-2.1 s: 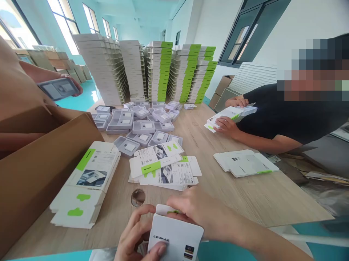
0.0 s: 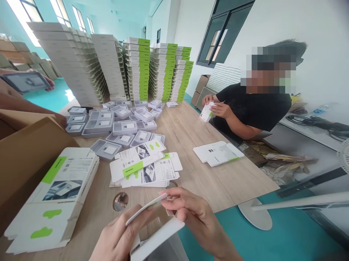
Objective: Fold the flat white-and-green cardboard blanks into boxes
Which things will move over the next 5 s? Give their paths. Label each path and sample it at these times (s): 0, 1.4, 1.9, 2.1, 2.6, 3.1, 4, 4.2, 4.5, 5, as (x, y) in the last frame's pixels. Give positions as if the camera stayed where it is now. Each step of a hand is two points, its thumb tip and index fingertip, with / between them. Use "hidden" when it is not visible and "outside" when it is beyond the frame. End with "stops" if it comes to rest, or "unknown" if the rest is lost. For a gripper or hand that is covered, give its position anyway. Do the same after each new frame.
white-and-green cardboard box: (157, 232) (152, 196) (150, 191) (149, 191) (148, 187) (148, 188) (150, 183) stops
left hand: (143, 239)/(150, 208) (144, 203)/(144, 196) (134, 183)/(139, 197) (140, 178)/(142, 185) (139, 175)/(141, 179) (137, 175)/(130, 179) (141, 173)/(145, 173) (142, 174)/(146, 174) (142, 174)/(146, 173) (136, 177)/(138, 174)
right hand: (178, 209)/(161, 205) (164, 187)/(159, 172) (165, 180)/(159, 194) (162, 178)/(157, 189) (158, 175)/(156, 182) (157, 177)/(164, 178) (160, 174)/(153, 176) (160, 175)/(152, 176) (161, 174)/(154, 173) (163, 171)/(157, 174)

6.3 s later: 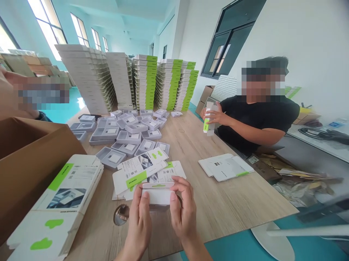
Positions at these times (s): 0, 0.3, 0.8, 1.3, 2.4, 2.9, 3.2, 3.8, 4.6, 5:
white-and-green cardboard box: (158, 196) (158, 195) (156, 194) (156, 195) (157, 196) (154, 210) (149, 220) (148, 198) (146, 214) (151, 205)
left hand: (144, 186)/(150, 183) (145, 189)/(151, 187) (140, 187)/(143, 188) (152, 193)/(141, 186) (136, 189)/(143, 179) (148, 183)/(144, 173) (144, 186)/(130, 170) (151, 206)/(153, 200) (157, 218)/(153, 210) (152, 204)/(156, 200)
right hand: (174, 191)/(169, 190) (174, 197)/(172, 189) (173, 193)/(162, 186) (173, 184)/(159, 189) (178, 182)/(155, 180) (177, 175)/(165, 167) (164, 183)/(154, 185) (163, 184)/(157, 172) (150, 181)/(140, 174) (165, 194)/(167, 180)

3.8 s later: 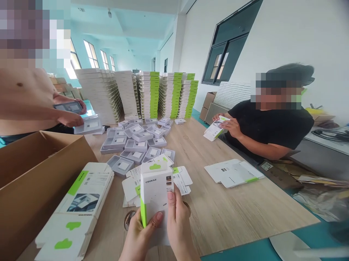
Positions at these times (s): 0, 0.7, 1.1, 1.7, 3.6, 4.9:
white-and-green cardboard box: (157, 203) (156, 216) (160, 211) (202, 176) (198, 177) (198, 177)
white-and-green cardboard box: (141, 173) (141, 173) (141, 173) (148, 174) (157, 227) (156, 229)
left hand: (160, 212)/(161, 207) (166, 222)/(162, 216) (161, 209)/(164, 206) (141, 191)/(143, 181) unknown
right hand: (171, 190)/(164, 179) (158, 186)/(149, 180) (173, 200)/(174, 188) (209, 173)/(207, 177) (163, 235)/(164, 216) (167, 212)/(167, 198)

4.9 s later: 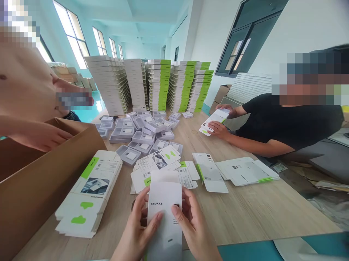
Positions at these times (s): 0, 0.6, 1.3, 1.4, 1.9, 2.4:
white-and-green cardboard box: (165, 217) (166, 233) (171, 250) (172, 253) (182, 257) (175, 249)
left hand: (158, 210)/(149, 187) (158, 217)/(148, 217) (160, 237)/(164, 222) (161, 242)/(163, 226) (166, 244)/(170, 227) (160, 239)/(158, 219)
right hand: (175, 202)/(174, 189) (188, 224)/(184, 229) (172, 222)/(158, 204) (175, 237)/(157, 215) (195, 226)/(163, 210) (185, 226)/(187, 222)

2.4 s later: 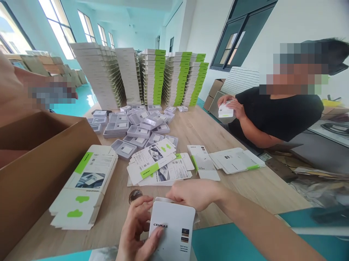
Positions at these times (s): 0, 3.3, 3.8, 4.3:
white-and-green cardboard box: (171, 232) (161, 207) (164, 203) (160, 195)
right hand: (180, 212)/(182, 208) (175, 190)/(166, 188) (173, 193)/(168, 196) (168, 188)/(164, 191)

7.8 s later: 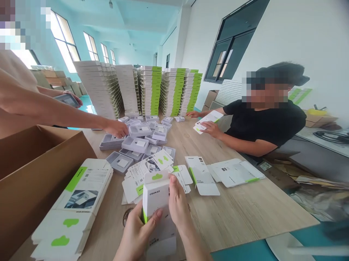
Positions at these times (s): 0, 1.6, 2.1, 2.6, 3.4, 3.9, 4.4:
white-and-green cardboard box: (159, 214) (200, 172) stops
white-and-green cardboard box blank: (147, 167) (140, 206) (144, 233) (155, 239) (157, 228) (157, 241) (158, 230)
left hand: (159, 206)/(158, 201) (124, 216)/(137, 227) unknown
right hand: (172, 174)/(160, 178) (157, 189)/(159, 176) (157, 211)/(157, 188) (166, 241)/(169, 219) (168, 200)/(172, 187) (159, 231)/(172, 224) (168, 211)/(166, 191)

